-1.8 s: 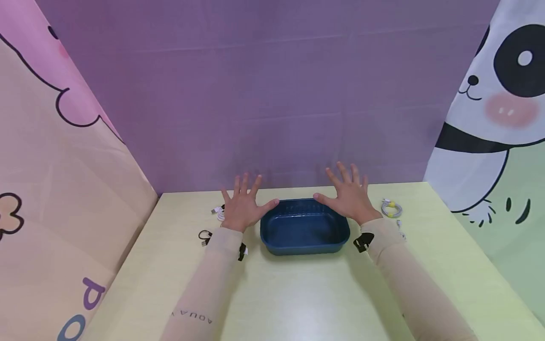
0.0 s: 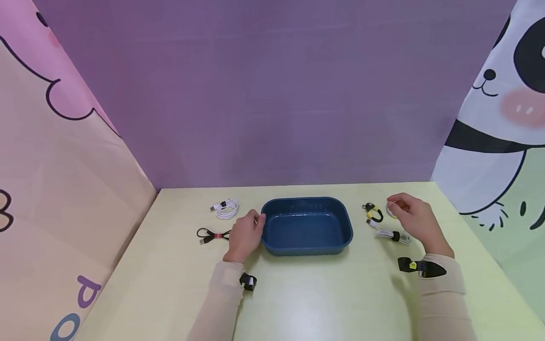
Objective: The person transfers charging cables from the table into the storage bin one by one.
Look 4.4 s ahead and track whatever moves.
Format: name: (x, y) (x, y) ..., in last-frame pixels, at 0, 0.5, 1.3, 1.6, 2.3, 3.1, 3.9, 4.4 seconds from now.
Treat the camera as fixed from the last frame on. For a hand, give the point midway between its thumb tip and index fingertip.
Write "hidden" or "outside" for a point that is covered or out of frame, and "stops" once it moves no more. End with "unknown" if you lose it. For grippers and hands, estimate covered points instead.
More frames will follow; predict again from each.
white folded cable with black strap: (395, 236) (395, 236) (395, 236) (395, 236) (395, 236) (395, 235) (392, 233) (391, 226)
right hand: (377, 201) (381, 206) (379, 214) (379, 218) (383, 230) (382, 233) (380, 232) (377, 226)

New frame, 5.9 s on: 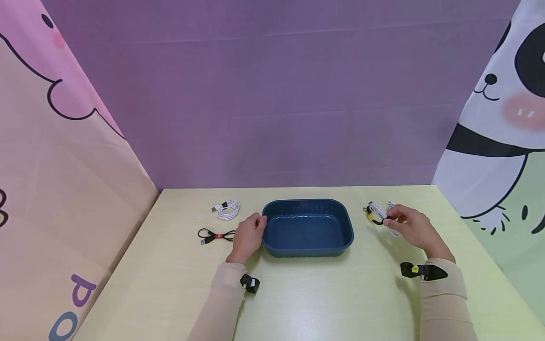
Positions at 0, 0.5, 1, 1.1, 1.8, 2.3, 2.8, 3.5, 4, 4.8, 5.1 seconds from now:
white folded cable with black strap: (389, 219) (389, 217) (389, 215) (389, 215) (387, 214) (385, 214) (382, 212) (379, 209) (378, 209) (375, 209) (373, 209)
right hand: (373, 219) (374, 217) (373, 214) (374, 214) (372, 213) (370, 213) (366, 211) (364, 210) (363, 209) stops

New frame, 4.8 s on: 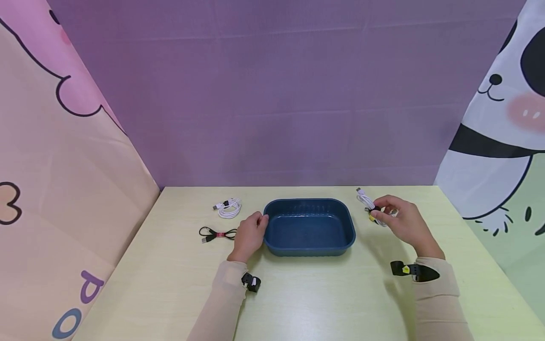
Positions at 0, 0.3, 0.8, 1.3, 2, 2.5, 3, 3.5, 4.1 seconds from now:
white folded cable with black strap: (376, 208) (374, 208) (372, 208) (371, 209) (365, 209) (362, 210) (358, 211) (352, 210) (348, 211)
right hand: (362, 208) (360, 208) (358, 208) (356, 208) (351, 210) (348, 210) (344, 211) (339, 210) (334, 211)

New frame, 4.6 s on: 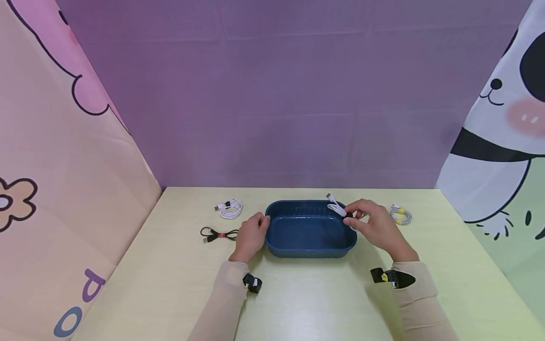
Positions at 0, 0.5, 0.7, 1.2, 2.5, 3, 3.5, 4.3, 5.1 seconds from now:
white folded cable with black strap: (349, 215) (346, 215) (345, 216) (341, 218) (334, 222) (331, 224) (330, 226) stops
right hand: (335, 216) (332, 217) (331, 217) (326, 219) (320, 223) (318, 225) (316, 227) stops

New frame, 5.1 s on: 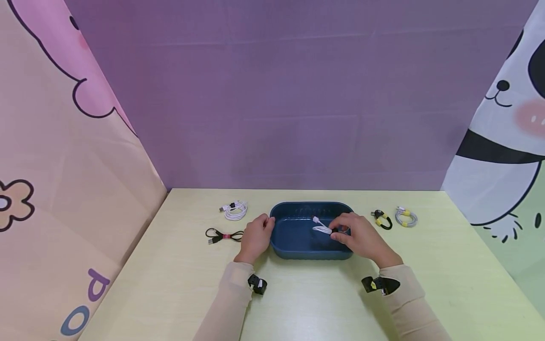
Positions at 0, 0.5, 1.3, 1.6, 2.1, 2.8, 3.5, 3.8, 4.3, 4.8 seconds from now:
white folded cable with black strap: (335, 231) (335, 232) (335, 234) (335, 234) (335, 235) (333, 236) (333, 236) (334, 238) (334, 240) (335, 245)

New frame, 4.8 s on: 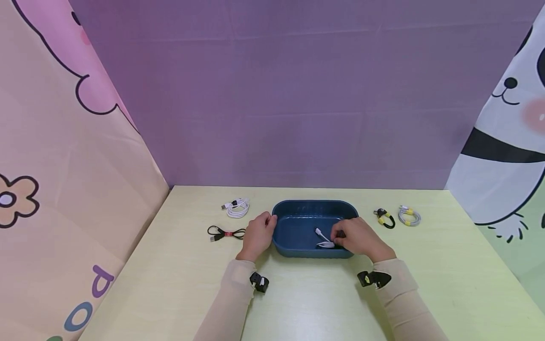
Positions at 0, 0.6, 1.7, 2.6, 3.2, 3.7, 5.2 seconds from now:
right hand: (325, 238) (324, 239) (324, 231) (352, 206) (366, 209) (367, 214) (371, 223)

